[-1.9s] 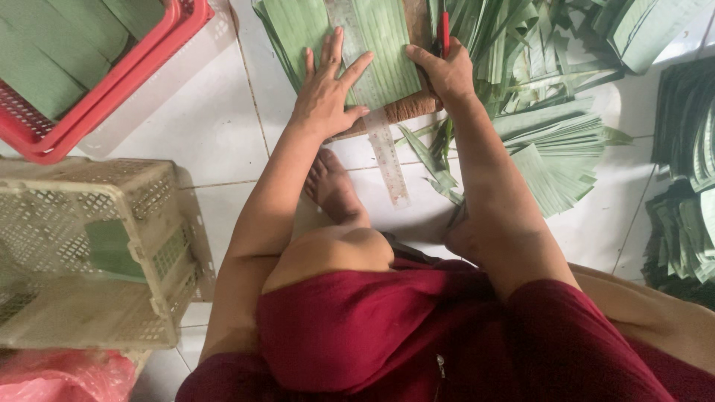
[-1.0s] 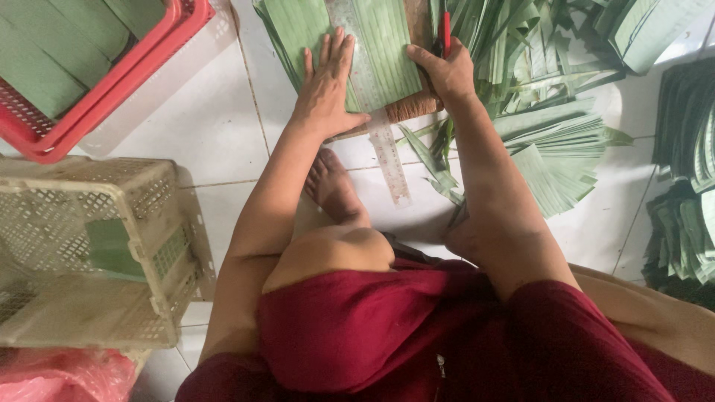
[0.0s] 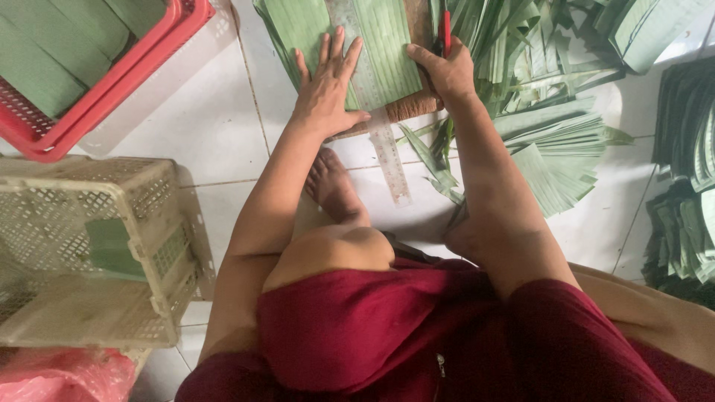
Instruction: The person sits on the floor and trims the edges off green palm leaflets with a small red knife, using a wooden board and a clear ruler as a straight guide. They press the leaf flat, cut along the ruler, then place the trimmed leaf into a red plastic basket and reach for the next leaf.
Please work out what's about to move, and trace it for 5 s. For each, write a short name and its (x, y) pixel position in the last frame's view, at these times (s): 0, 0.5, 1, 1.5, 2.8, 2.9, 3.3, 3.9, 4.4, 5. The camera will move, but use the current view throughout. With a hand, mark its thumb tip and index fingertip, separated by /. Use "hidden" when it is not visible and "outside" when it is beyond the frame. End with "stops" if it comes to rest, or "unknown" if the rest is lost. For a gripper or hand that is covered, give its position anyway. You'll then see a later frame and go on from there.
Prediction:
small red knife: (445, 28) (457, 15) (369, 16) (361, 9) (395, 117) (395, 117) (413, 149) (364, 6) (369, 30) (465, 118)
right hand: (412, 47)/(428, 42) (434, 30)/(453, 27) (363, 39)/(373, 32) (356, 27)/(373, 20) (392, 138)/(406, 127) (392, 140)/(407, 131) (408, 166)/(423, 151) (358, 40)/(365, 35) (363, 44)/(381, 43) (457, 138)/(465, 129)

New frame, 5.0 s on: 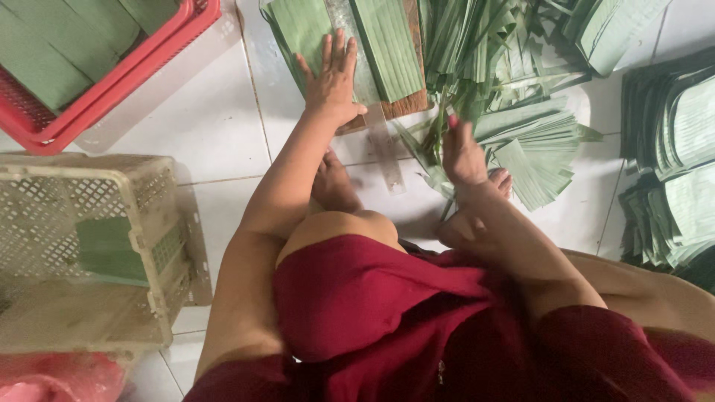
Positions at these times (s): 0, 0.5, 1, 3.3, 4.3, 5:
small red knife: (452, 118) (491, 69) stops
clear ruler: (368, 87) (368, 87) (368, 87) (362, 74) (443, 38) (443, 38)
narrow stack of green leaves: (390, 42) (383, 30) (382, 30) outside stops
right hand: (446, 137)/(453, 129) (393, 44)/(412, 27) (385, 42)/(406, 19) (370, 115)/(394, 78) (359, 61)/(354, 56) (353, 70)/(355, 58)

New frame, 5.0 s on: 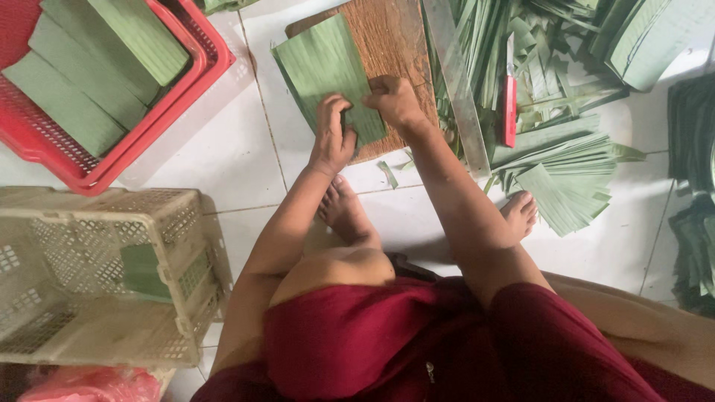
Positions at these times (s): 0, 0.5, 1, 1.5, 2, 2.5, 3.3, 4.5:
clear ruler: (456, 71) (456, 71) (453, 72) (398, 98) (366, 114) (371, 120) stops
wide stack of green leaves: (328, 79) (363, 58) (365, 62) (352, 68) (372, 68) stops
left hand: (347, 129)/(348, 103) (378, 104)/(385, 75) (383, 102)/(399, 65) (341, 74)/(334, 35) (366, 100)/(363, 63) (365, 104)/(365, 67) (370, 146)/(364, 64) (373, 135)/(364, 65)
right hand: (365, 100)/(367, 87) (402, 75)/(407, 60) (461, 118)/(479, 108) (409, 136)/(408, 136) (385, 153)/(386, 158) (392, 71)/(386, 48) (397, 65)/(380, 15) (398, 66)/(382, 18)

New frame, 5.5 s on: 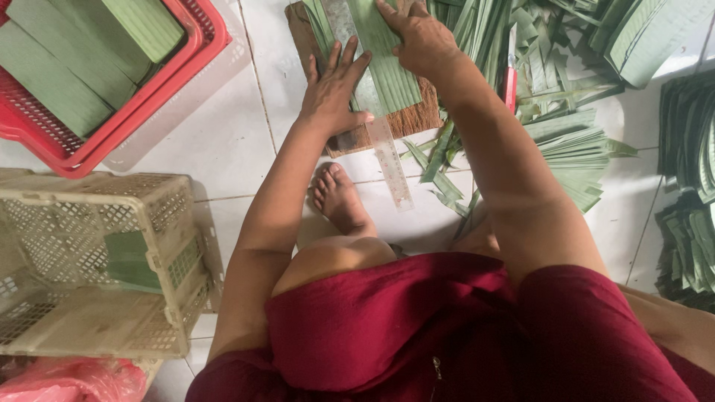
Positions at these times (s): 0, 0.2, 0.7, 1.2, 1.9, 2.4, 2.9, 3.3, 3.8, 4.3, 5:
right hand: (394, 54)/outside (393, 50)/(385, 2) (388, 88)/(391, 34) (390, 83)/(370, 9) (392, 86)/outside (392, 85)/(360, 8) (393, 82)/outside (392, 83)/outside (392, 82)/outside (474, 45)/(487, 20) (520, 61)/(533, 59)

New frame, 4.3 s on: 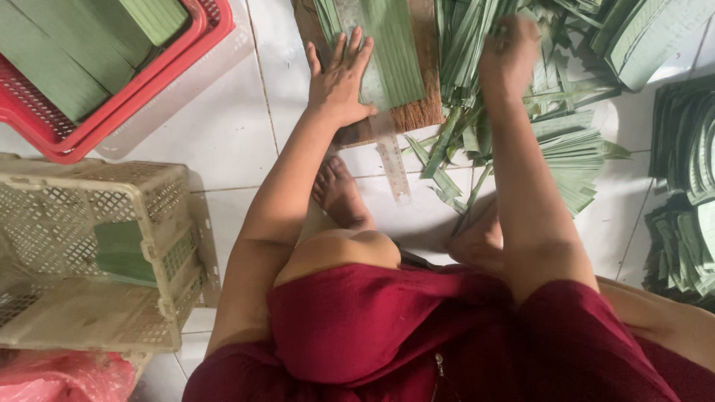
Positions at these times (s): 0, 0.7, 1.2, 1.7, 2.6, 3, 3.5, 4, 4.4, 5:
small red knife: hidden hidden (440, 26) (439, 25) (439, 27) (440, 27) (437, 26) (438, 25) (512, 14) (381, 30)
right hand: (477, 44)/(491, 19) (521, 61)/(535, 59) (405, 47)/(434, 37) (406, 48)/(432, 35) (406, 48)/(432, 36) (407, 49)/(431, 36) (405, 48)/(429, 35) (404, 48)/(429, 33) (494, 42)/(515, 7) (373, 46)/(386, 35)

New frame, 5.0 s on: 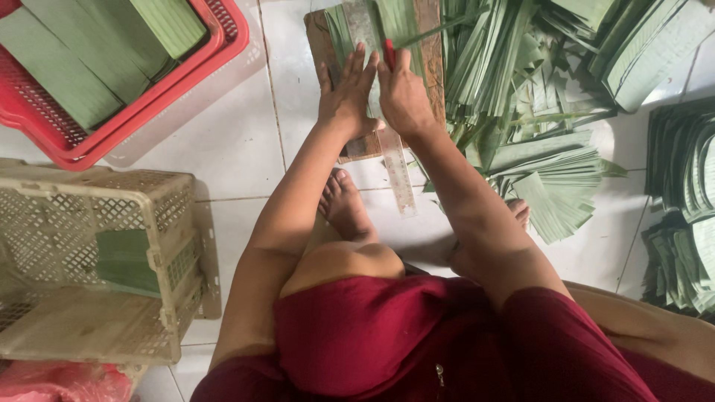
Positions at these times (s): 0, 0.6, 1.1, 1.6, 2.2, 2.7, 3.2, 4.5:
small red knife: (389, 50) (381, 41) (377, 34) (393, 101) (403, 132) (407, 152) (389, 56) (384, 59)
right hand: (381, 64)/(393, 54) (372, 55)/(380, 52) (367, 47)/(384, 40) (387, 116)/(401, 110) (399, 153)/(411, 147) (407, 172)/(416, 164) (385, 73)/(400, 68) (377, 73)/(389, 66)

